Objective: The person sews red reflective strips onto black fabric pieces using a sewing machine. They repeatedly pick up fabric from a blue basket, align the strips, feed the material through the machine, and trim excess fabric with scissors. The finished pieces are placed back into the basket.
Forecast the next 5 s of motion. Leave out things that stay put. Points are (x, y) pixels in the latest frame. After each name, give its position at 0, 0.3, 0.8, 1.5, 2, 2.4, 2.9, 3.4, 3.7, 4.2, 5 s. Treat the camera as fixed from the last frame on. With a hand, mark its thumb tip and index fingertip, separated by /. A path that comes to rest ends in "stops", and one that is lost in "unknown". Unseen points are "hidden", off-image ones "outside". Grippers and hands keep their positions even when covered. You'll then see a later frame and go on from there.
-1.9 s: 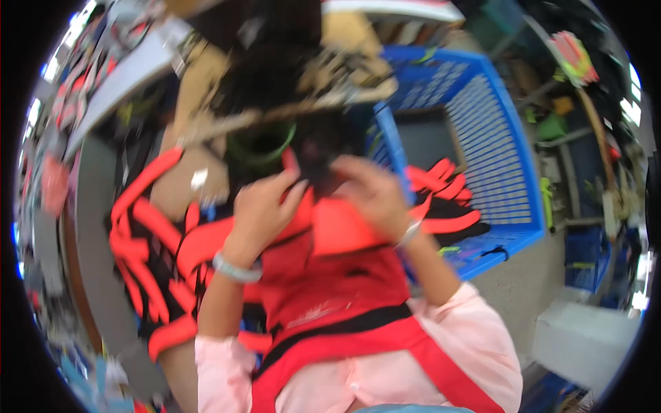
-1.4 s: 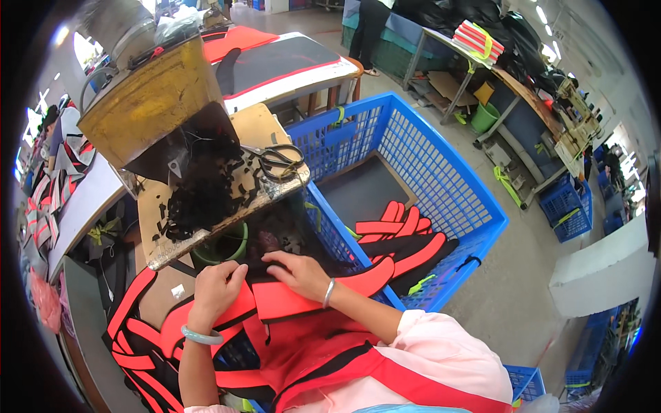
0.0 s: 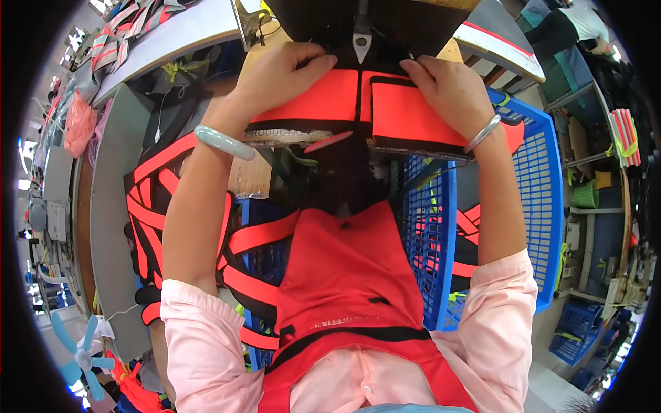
stack of red and black fabric pieces: (415, 116) (417, 104) (459, 169) (353, 283) (399, 314) (438, 208) (415, 138) (410, 112) (422, 140) (470, 221) (454, 298)
curved red and black fabric piece: (305, 101) (307, 90) (275, 155) (302, 221) (256, 242) (336, 248) (370, 182) (332, 155) (334, 163) (358, 238) (306, 260)
left hand: (327, 62)/(313, 70) (328, 53)/(319, 57) (304, 107)/(294, 115) (296, 152)/(312, 156) (273, 205)/(294, 205) (334, 121)/(349, 119) (341, 70)/(341, 76) (340, 53)/(341, 56) (314, 59)/(329, 83) (384, 207)/(395, 209) (332, 201)/(314, 216)
right hand: (409, 67)/(416, 74) (407, 55)/(416, 59) (479, 118)/(487, 134) (346, 242)/(379, 190) (420, 243)/(420, 228) (426, 144)/(431, 135) (397, 88)/(403, 89) (394, 67)/(399, 66) (409, 89)/(414, 85) (468, 155)/(465, 148) (449, 221)/(454, 215)

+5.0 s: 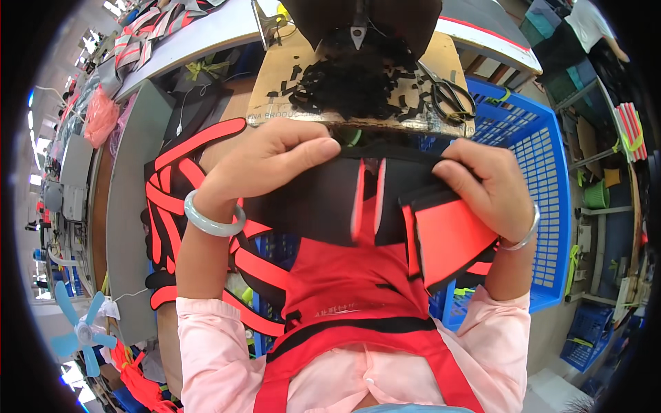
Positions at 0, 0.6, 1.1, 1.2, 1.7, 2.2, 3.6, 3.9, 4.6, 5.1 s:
stack of red and black fabric pieces: (446, 235) (415, 114) (414, 98) (420, 88) (492, 260) (482, 246) stops
curved red and black fabric piece: (310, 201) (306, 84) (313, 69) (312, 56) (308, 150) (375, 136) (325, 78) (317, 71) (542, 220) (433, 118)
left hand: (333, 146)/(318, 165) (321, 53)/(310, 57) (317, 37)/(310, 40) (304, 31)/(299, 35) (272, 111)/(263, 121) (356, 112)/(342, 111) (331, 46)/(314, 56) (323, 51)/(309, 56) (399, 191)/(411, 168) (407, 186)/(407, 175)
right hand: (436, 167)/(442, 166) (398, 65)/(410, 75) (400, 51)/(410, 58) (414, 45)/(422, 53) (486, 234)/(489, 240) (442, 157)/(439, 148) (374, 52)/(367, 57) (400, 57)/(394, 55) (510, 227)/(506, 203) (439, 104)/(438, 88)

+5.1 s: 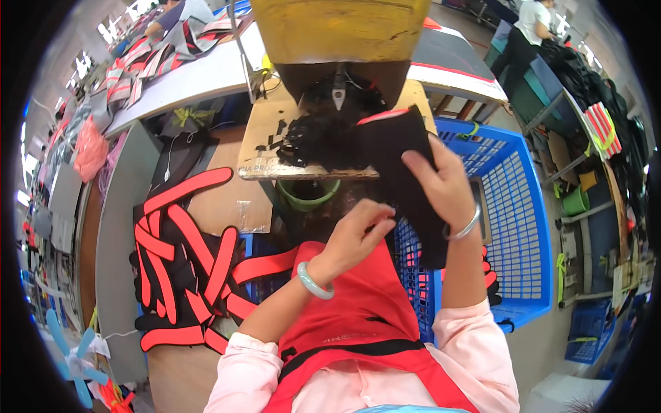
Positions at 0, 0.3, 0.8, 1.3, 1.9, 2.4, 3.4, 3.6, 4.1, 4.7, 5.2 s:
curved red and black fabric piece: (405, 170) (393, 111) (381, 103) (496, 222) (482, 286) (479, 290) (488, 291) (488, 291) (488, 291) hidden hidden
chain of linked red and black fabric pieces: hidden (264, 267) (264, 267) (264, 267) (264, 267) (264, 267) (253, 311) (258, 322) (297, 286) (271, 306) (206, 309)
left hand: (387, 227)/(386, 218) (331, 281)/(331, 271) (327, 282)/(330, 271) (322, 282)/(325, 271) (313, 278)/(315, 264) (240, 283)/(222, 280) (183, 248)/(170, 248) (157, 242)/(146, 241) (297, 288)/(298, 275) (264, 311)/(252, 300) (202, 303)/(200, 296)
right hand: (410, 155)/(409, 140) (400, 115)/(406, 104) (393, 108)/(398, 97) (470, 217)/(464, 208) (434, 297)/(438, 293) (442, 305)/(443, 303) (439, 278)/(440, 275) (422, 258)/(423, 253) (341, 282)/(342, 247) (367, 285)/(368, 280) (377, 271)/(362, 265)

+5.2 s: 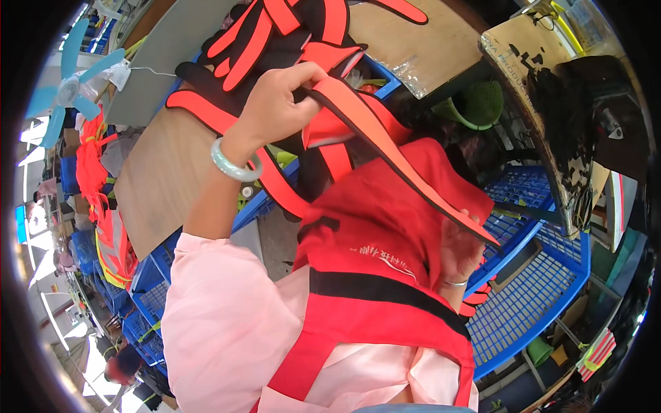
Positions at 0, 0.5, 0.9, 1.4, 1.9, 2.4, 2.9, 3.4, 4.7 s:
chain of linked red and black fabric pieces: (346, 114) (450, 187) (456, 231) (467, 270) (542, 330) (553, 233) (556, 179) (559, 160) (550, 231)
left hand: (316, 97)/(324, 87) (434, 203)/(457, 182) (418, 258)/(450, 256) (422, 267)/(457, 271) (473, 237)/(530, 232) (522, 200)/(531, 181) (587, 131)/(580, 134) (590, 114)/(586, 115) (550, 228)/(551, 223)
right hand: (484, 241)/(478, 222) (453, 319)/(446, 301) (494, 228)/(497, 204) (474, 252)/(481, 218) (540, 303)/(555, 305) (587, 226)/(591, 219) (591, 166)/(590, 161) (594, 145)/(591, 142) (592, 232)/(598, 221)

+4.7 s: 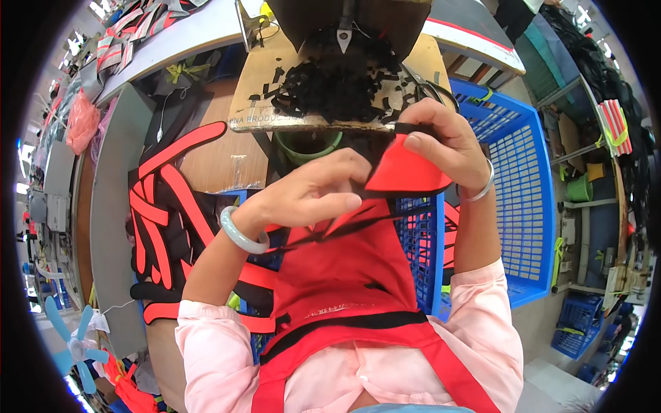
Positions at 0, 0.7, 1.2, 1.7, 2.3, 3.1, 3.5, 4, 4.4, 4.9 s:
chain of linked red and black fabric pieces: (393, 181) (381, 207) (351, 210) (344, 106) (341, 95) (334, 235) (366, 191) (410, 185) (395, 181) (376, 121)
left hand: (354, 202)/(364, 189) (366, 203)/(368, 197) (335, 176)/(334, 169) (326, 72)/(322, 77) (319, 49)/(318, 50) (315, 159)/(318, 151) (338, 153)/(341, 154) (381, 155)/(382, 146) (368, 151)/(361, 150) (343, 84)/(346, 79)
right hand: (405, 141)/(401, 126) (432, 162)/(430, 148) (385, 177)/(385, 169) (367, 73)/(372, 78) (370, 49)/(374, 56) (319, 215)/(312, 200) (376, 181)/(381, 186) (414, 160)/(413, 177) (399, 143)/(399, 139) (389, 79)/(396, 80)

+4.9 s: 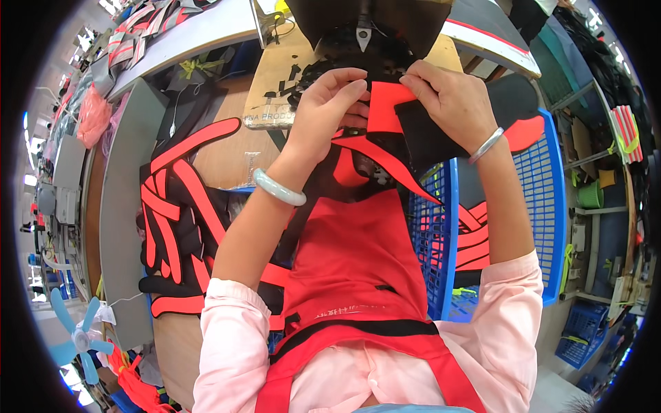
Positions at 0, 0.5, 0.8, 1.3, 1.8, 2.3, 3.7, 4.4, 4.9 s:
chain of linked red and black fabric pieces: (395, 122) (385, 107) (380, 102) (377, 102) (402, 132) (409, 215) (341, 108) (319, 109) (347, 205)
left hand: (362, 83)/(365, 78) (357, 67)/(360, 70) (353, 60)/(356, 63) (350, 52)/(353, 54) (374, 151)/(373, 136) (371, 183)/(391, 171) (337, 66)/(326, 71) (313, 51)/(311, 60) (342, 146)/(351, 160)
right hand: (408, 80)/(415, 81) (396, 66)/(402, 66) (392, 59)/(397, 60) (397, 51)/(401, 48) (427, 92)/(429, 92) (429, 193)/(421, 187) (393, 62)/(409, 69) (413, 52)/(426, 58) (439, 153)/(440, 171)

